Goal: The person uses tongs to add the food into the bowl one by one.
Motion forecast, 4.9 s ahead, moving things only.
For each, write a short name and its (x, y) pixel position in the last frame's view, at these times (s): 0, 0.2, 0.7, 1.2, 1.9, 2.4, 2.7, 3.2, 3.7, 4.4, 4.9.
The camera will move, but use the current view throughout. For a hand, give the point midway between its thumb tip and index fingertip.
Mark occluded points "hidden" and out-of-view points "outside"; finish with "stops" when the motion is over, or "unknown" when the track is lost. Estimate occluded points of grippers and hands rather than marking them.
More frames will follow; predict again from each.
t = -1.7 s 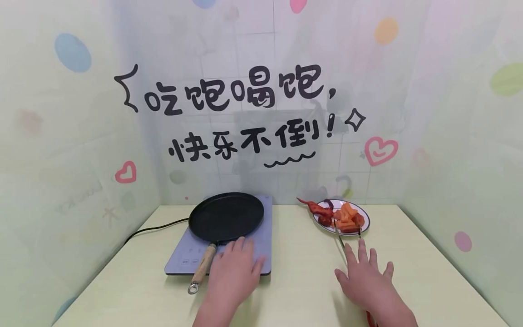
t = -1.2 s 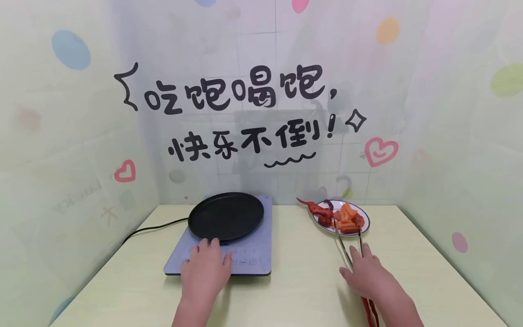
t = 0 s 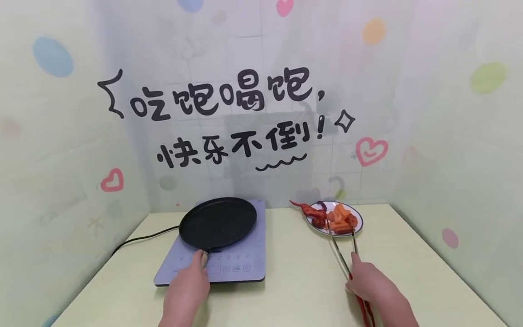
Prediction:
metal tongs with red handles: (350, 265) (350, 265) (350, 266) (353, 258) (360, 249) (363, 248) (358, 244) (355, 247) (357, 249) (364, 244) (343, 240)
orange salmon slice: (334, 216) (334, 216) (334, 216) (334, 216) (334, 216) (334, 216) (334, 216) (334, 216) (331, 214) (337, 206) (313, 191)
right hand: (343, 268) (345, 266) (347, 263) (348, 268) (350, 244) (351, 242) (346, 238) (344, 244) (347, 244) (353, 238) (332, 232)

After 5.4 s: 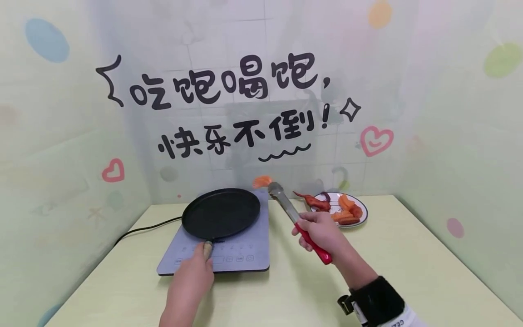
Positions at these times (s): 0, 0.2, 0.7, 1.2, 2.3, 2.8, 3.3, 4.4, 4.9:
metal tongs with red handles: (299, 223) (286, 227) (282, 231) (275, 230) (271, 229) (270, 228) (272, 233) (331, 208) (375, 218)
orange salmon slice: (262, 182) (246, 192) (243, 202) (241, 203) (240, 203) (240, 204) (240, 208) (245, 206) (245, 206)
right hand: (288, 220) (276, 223) (271, 226) (264, 225) (259, 223) (259, 223) (260, 230) (322, 211) (364, 222)

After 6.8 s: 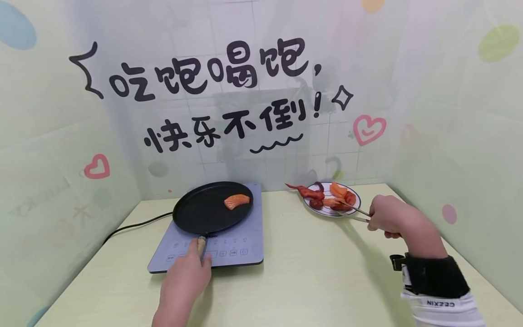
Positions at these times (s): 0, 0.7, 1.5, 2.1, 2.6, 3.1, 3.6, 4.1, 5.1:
metal tongs with red handles: (365, 216) (365, 214) (361, 202) (311, 204) (278, 231) (278, 229) (299, 202) (347, 195) (338, 215)
reddish-brown chicken wing: (342, 207) (342, 206) (319, 187) (262, 177) (228, 211) (233, 212) stops
right hand: (362, 230) (362, 226) (349, 207) (302, 206) (268, 234) (268, 231) (288, 204) (336, 200) (337, 223)

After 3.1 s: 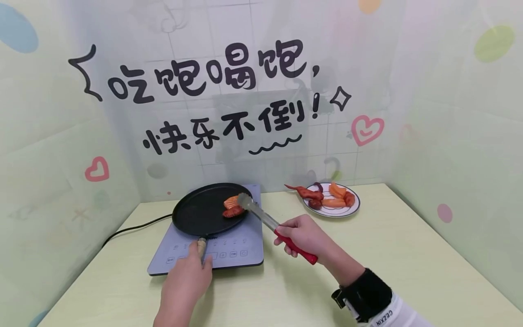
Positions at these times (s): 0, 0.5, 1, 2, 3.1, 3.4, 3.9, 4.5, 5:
metal tongs with red handles: (278, 229) (298, 203) (346, 195) (338, 215) (331, 218) (334, 216) (340, 215) (305, 205) (252, 228)
round dark red food piece: (315, 203) (315, 203) (315, 203) (315, 203) (315, 203) (315, 203) (318, 201) (274, 180) (217, 204)
right hand: (268, 232) (288, 205) (335, 200) (336, 223) (329, 226) (331, 223) (334, 222) (296, 218) (248, 234)

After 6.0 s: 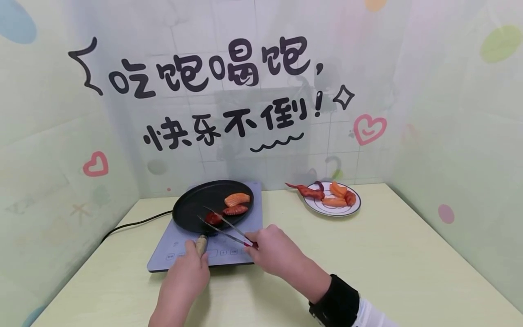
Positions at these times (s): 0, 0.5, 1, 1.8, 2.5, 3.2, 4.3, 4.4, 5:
metal tongs with red handles: (243, 238) (252, 219) (306, 184) (340, 192) (336, 208) (325, 205) (324, 207) (325, 207) (325, 199)
long red tapered tentacle: (306, 191) (306, 191) (306, 191) (306, 191) (306, 191) (306, 191) (305, 189) (305, 189) (301, 177)
right hand: (237, 245) (245, 228) (297, 197) (330, 199) (333, 221) (325, 218) (321, 220) (322, 219) (318, 208)

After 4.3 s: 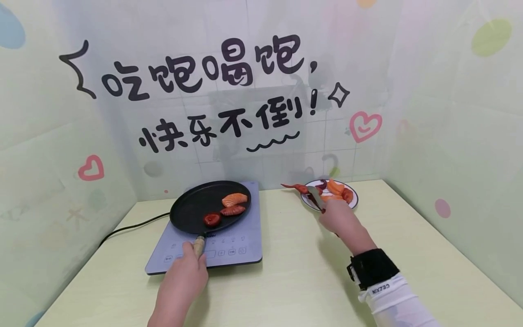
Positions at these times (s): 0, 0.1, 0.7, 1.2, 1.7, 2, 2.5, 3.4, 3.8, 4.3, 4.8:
metal tongs with red handles: (320, 205) (321, 205) (321, 197) (298, 194) (255, 190) (241, 194) (238, 196) (238, 193) (241, 192) (243, 192) (255, 188)
long red tapered tentacle: (301, 188) (301, 188) (296, 177) (261, 164) (215, 173) (208, 189) (211, 189) stops
right hand: (317, 218) (319, 218) (315, 207) (290, 200) (251, 195) (240, 202) (235, 202) (235, 200) (242, 201) (241, 201) (253, 192)

